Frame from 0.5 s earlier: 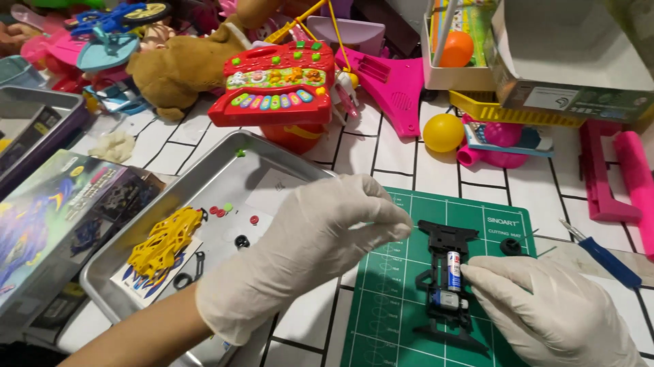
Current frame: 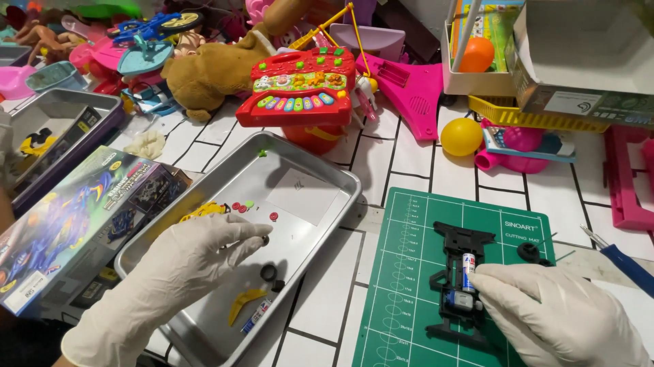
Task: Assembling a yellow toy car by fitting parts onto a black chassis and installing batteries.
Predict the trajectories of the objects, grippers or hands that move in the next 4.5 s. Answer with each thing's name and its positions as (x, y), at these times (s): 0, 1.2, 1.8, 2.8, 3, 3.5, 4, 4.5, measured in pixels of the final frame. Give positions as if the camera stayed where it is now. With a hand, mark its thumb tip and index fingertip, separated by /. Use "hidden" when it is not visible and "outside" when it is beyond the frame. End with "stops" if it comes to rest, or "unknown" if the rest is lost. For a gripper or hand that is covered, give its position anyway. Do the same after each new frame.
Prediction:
black rubber tire ring: hidden (206, 272) (216, 294) (236, 273) (237, 276) hidden hidden hidden
left hand: (259, 247)/(270, 232) (199, 288)/(213, 272) (213, 305)/(218, 293) (225, 285)/(243, 287) (228, 282)/(239, 287) (274, 284)/(285, 291) (248, 308)/(282, 285) (250, 298)/(265, 297)
right hand: (493, 296)/(474, 269) (494, 297)/(472, 267) (490, 297)/(472, 270) (564, 297)/(527, 252) (557, 263)/(540, 241) (546, 298)/(534, 247) (539, 302)/(526, 254) (504, 274)/(497, 251)

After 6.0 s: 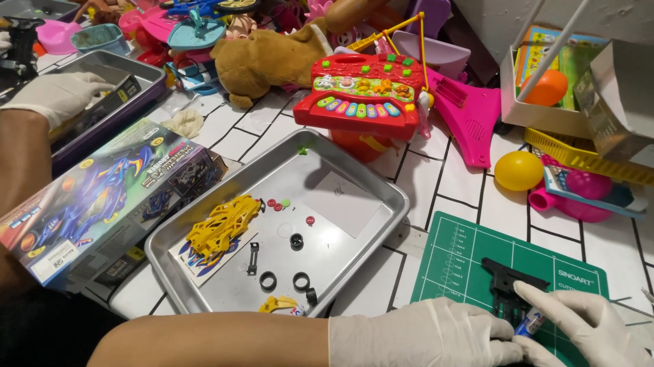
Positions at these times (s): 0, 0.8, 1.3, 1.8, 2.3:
white and blue AA battery: (529, 323) (510, 350) (354, 257) (260, 322) (260, 336)
left hand: outside/(523, 351) (507, 362)/(529, 335) (331, 281)/(379, 248) (250, 340)/(268, 328) (248, 300)/(266, 290)
right hand: (524, 337)/(517, 280) (537, 357)/(515, 329) (552, 356)/(526, 326) outside/(519, 323) outside/(512, 327)

